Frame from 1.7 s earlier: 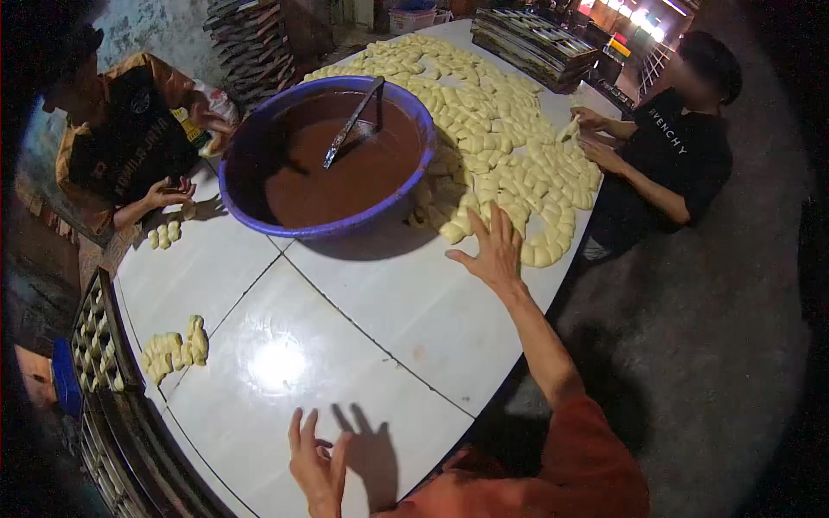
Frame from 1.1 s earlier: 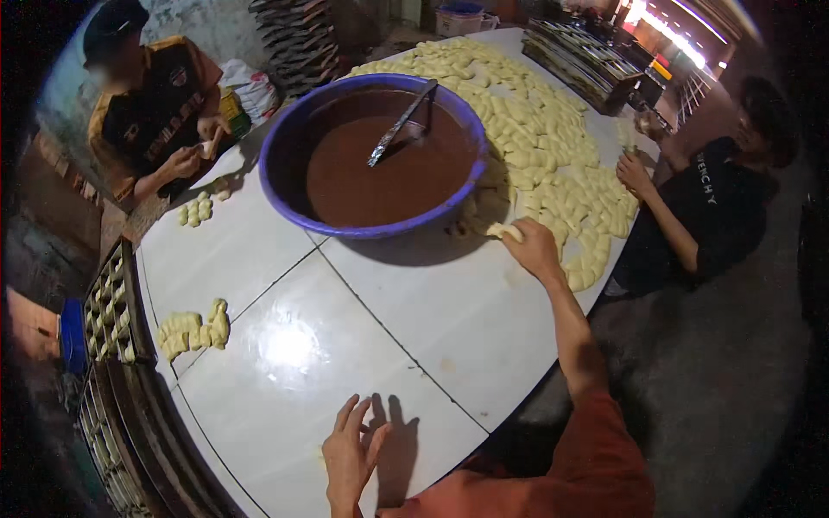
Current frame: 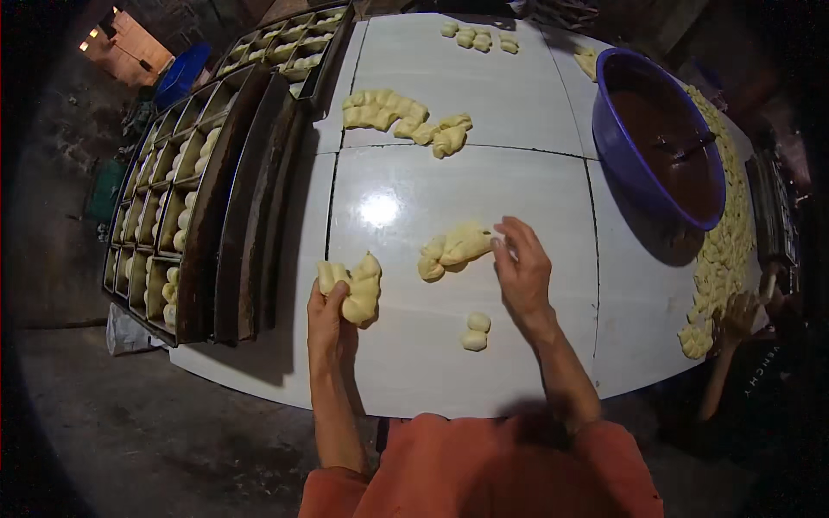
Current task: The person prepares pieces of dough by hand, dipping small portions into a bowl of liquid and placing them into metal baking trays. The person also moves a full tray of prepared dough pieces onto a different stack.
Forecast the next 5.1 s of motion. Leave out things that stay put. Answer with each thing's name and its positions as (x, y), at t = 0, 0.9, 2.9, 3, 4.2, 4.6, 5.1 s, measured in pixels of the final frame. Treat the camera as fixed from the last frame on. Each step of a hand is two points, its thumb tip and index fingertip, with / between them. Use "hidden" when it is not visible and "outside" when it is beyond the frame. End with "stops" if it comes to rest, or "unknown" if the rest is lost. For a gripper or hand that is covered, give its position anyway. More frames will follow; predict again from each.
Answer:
strip of dough pieces: (455, 249) (486, 251) (478, 214) stops
V-shaped dough clump: (352, 287) (352, 261) stops
small filled dough piece: hidden hidden (586, 253) (587, 254) (598, 222) (508, 244) (490, 272)
left hand: (341, 282)/(341, 269) (481, 257)/(468, 240) (595, 248)/(578, 208) (604, 257)/(587, 211) (575, 219)/(585, 226) (503, 249)/(506, 243) (489, 247)/(490, 241)
right hand: (493, 246)/(497, 225) (502, 241)/(513, 236) (587, 249)/(588, 238) (597, 248)/(596, 237) (612, 194)/(603, 188) (512, 262)/(517, 238) (492, 285)/(492, 261)

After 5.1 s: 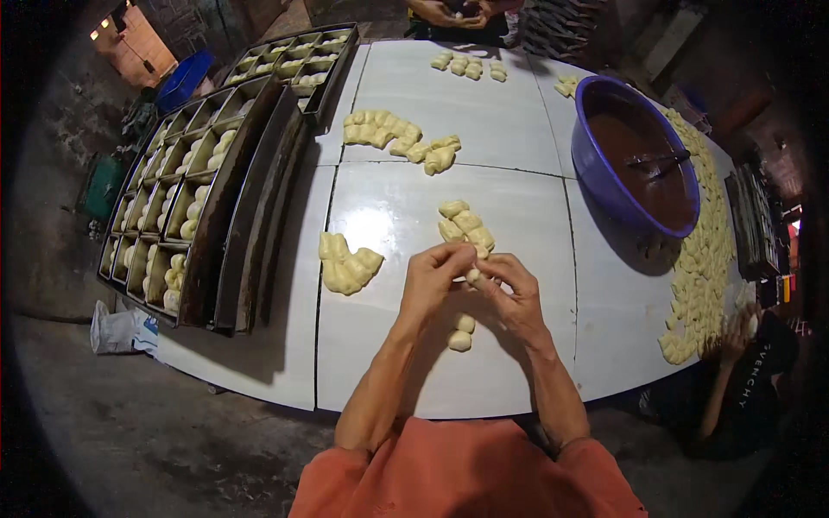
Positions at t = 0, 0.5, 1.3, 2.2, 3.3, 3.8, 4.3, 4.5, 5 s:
strip of dough pieces: (464, 227) (464, 227) (464, 227) (464, 227) (465, 232) (470, 244) stops
row of shaped dough buns: (461, 333) (461, 333) (461, 333) (182, 115) hidden hidden hidden hidden hidden
small filled dough piece: (474, 276) (481, 289) (465, 311) (188, 105) hidden hidden hidden hidden hidden
small filled dough piece: hidden hidden hidden hidden (491, 254) (523, 295) (575, 304) (562, 293) (597, 271)
left hand: (474, 252)/(474, 249) (478, 292)/(487, 277) (478, 356)/(446, 311) (192, 113)/(181, 107) (154, 207)/(150, 144) (490, 287)/(506, 259) (535, 309)/(533, 282) (559, 300)/(555, 298) (609, 279)/(597, 237)
right hand: (476, 286)/(476, 265) (475, 275)/(486, 275) (478, 312)/(473, 306) (471, 253)/(468, 250) (488, 259)/(495, 257) (523, 298)/(517, 289) (581, 311)/(584, 284) (565, 299)/(565, 276) (610, 263)/(605, 257)

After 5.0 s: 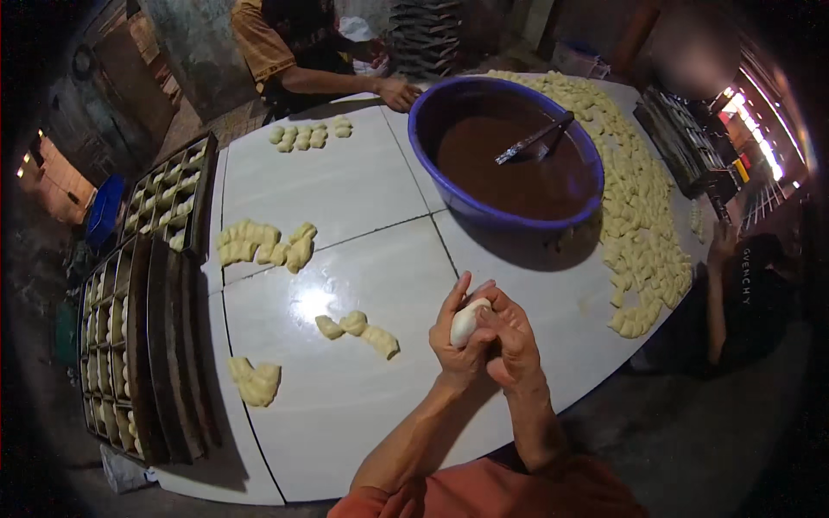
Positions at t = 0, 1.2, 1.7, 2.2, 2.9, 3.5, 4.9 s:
strip of dough pieces: (359, 330) (359, 330) (359, 330) (359, 330) (359, 330) (347, 318) (340, 323)
small filled dough piece: (468, 321) (431, 313) (386, 356) (371, 370) (374, 398) stops
small filled dough piece: hidden hidden hidden hidden (377, 341) (417, 363) (503, 186)
left hand: (483, 327)/(463, 280) (416, 308)/(430, 302) (382, 330)/(387, 322) (372, 361)/(379, 347) (374, 393)/(364, 371) (370, 340)/(363, 314) (449, 317)/(437, 293)
right hand: (477, 310)/(472, 303) (448, 290)/(442, 283) (394, 336)/(389, 328) (376, 363)/(382, 349) (391, 391)/(391, 384) (418, 355)/(417, 353) (502, 181)/(501, 180)

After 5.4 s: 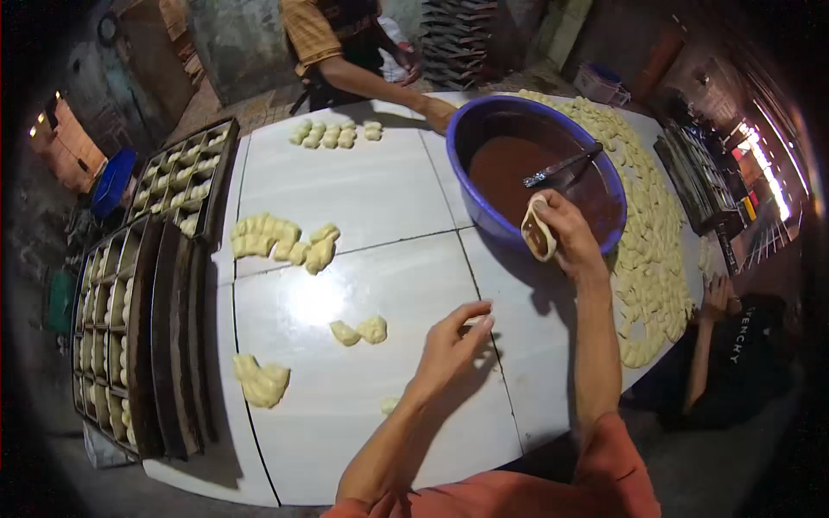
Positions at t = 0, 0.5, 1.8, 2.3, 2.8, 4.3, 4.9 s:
small filled dough piece: (539, 227) (429, 320) (400, 371) (398, 390) stops
small filled dough piece: (373, 329) (373, 329) (373, 329) (373, 329) (454, 335) (534, 223) (444, 327)
left hand: (489, 318)/(487, 307) (412, 325)/(415, 316) (397, 362)/(402, 356) (356, 345)/(350, 329) (375, 336)/(355, 317) (471, 333)/(467, 319) (424, 327)/(430, 321)
right hand: (532, 207)/(527, 209) (433, 335)/(437, 299) (401, 352)/(411, 348) (386, 349)/(390, 331) (450, 328)/(458, 306) (529, 222)/(528, 224) (451, 333)/(452, 306)

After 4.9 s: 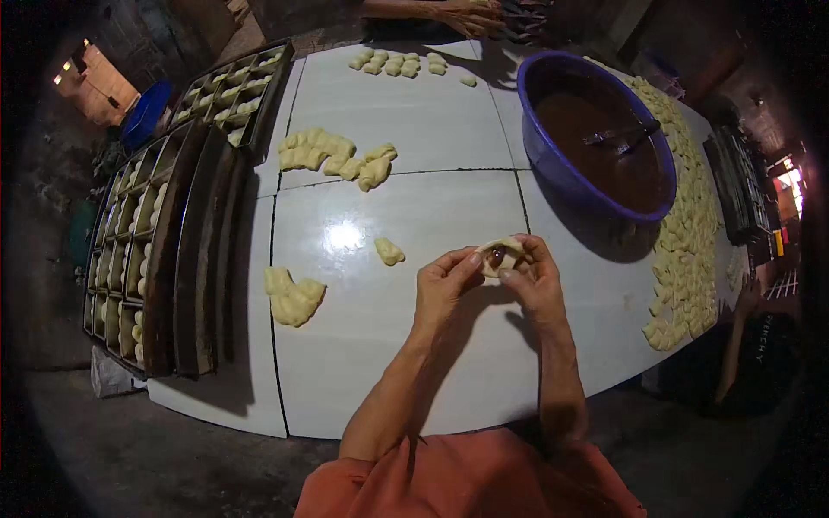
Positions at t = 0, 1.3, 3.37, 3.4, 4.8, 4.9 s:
small filled dough piece: (500, 258) (448, 283) hidden hidden hidden hidden
small filled dough piece: (389, 251) (389, 251) (590, 177) (594, 174) (488, 275) (489, 283)
left hand: (480, 254)/(484, 251) (449, 283)/(454, 280) (504, 274)/(500, 260) (507, 272)/(502, 259) (484, 277)/(489, 266) (484, 280)/(493, 271)
right hand: (507, 264)/(510, 237) (452, 283)/(459, 270) (582, 169)/(581, 172) (588, 160)/(585, 164) (487, 285)/(490, 272) (491, 280)/(497, 275)

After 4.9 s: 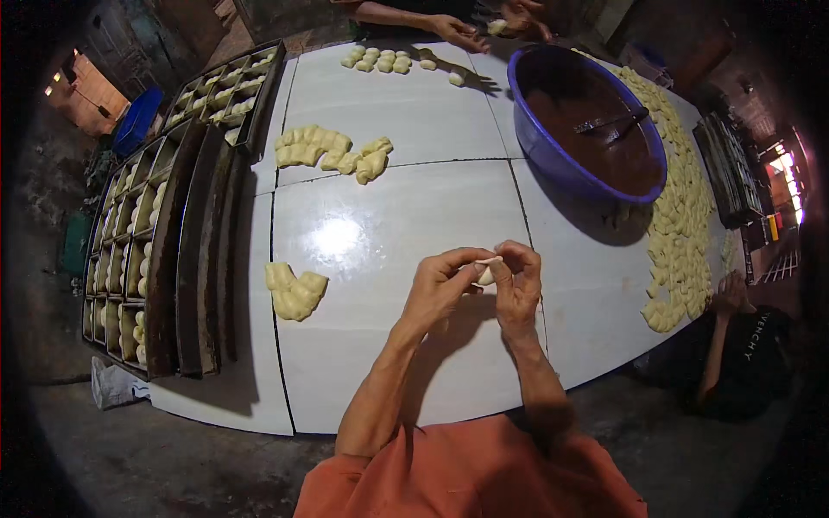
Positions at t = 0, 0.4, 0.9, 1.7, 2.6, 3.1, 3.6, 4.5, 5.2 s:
small filled dough piece: (486, 271) (487, 300) (465, 327) (465, 327) (465, 327) (465, 327) (465, 327) (465, 327) hidden
small filled dough piece: hidden hidden hidden (456, 273) (572, 185) (581, 164) (533, 231) (491, 254) (489, 297)
left hand: (482, 264)/(490, 255) (477, 286)/(481, 291) (310, 304)/(295, 291) (354, 302)/(342, 282) (564, 249)/(528, 205) (524, 246)/(517, 239) (512, 228)/(518, 229) (487, 257)/(489, 245) (486, 283)/(487, 278)
right hand: (489, 265)/(495, 260) (484, 299)/(490, 287) (416, 301)/(420, 290) (449, 276)/(454, 243) (586, 172)/(579, 167) (572, 154)/(570, 160) (553, 217)/(546, 206) (492, 269)/(495, 253) (497, 300)/(499, 283)

